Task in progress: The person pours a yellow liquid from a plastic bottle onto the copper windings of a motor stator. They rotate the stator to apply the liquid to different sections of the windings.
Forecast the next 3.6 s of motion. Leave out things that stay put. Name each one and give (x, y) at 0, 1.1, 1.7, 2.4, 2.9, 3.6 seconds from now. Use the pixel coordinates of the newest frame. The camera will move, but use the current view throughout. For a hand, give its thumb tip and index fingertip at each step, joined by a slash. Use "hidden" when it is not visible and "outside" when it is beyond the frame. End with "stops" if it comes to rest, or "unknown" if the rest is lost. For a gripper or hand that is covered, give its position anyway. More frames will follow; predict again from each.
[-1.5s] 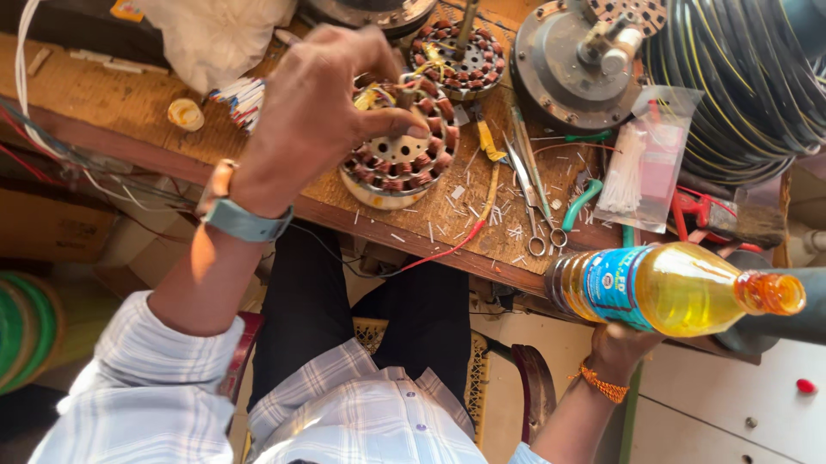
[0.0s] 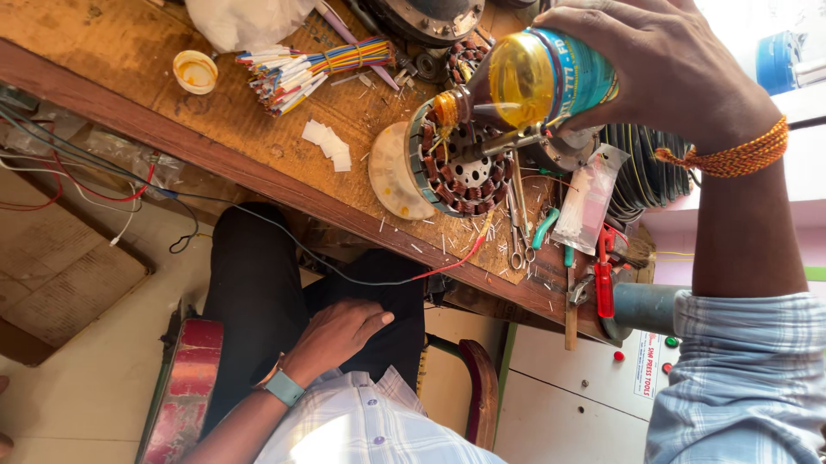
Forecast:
plastic bottle of yellow liquid with blue label: (542, 77) (568, 73) (599, 103) (612, 145) (612, 169) (604, 204)
right hand: (565, 133)/(543, 18) (590, 123)/(566, 19) (604, 145)/(582, 54) (613, 176)/(594, 95) (620, 195)/(598, 120) (618, 229)/(591, 161)

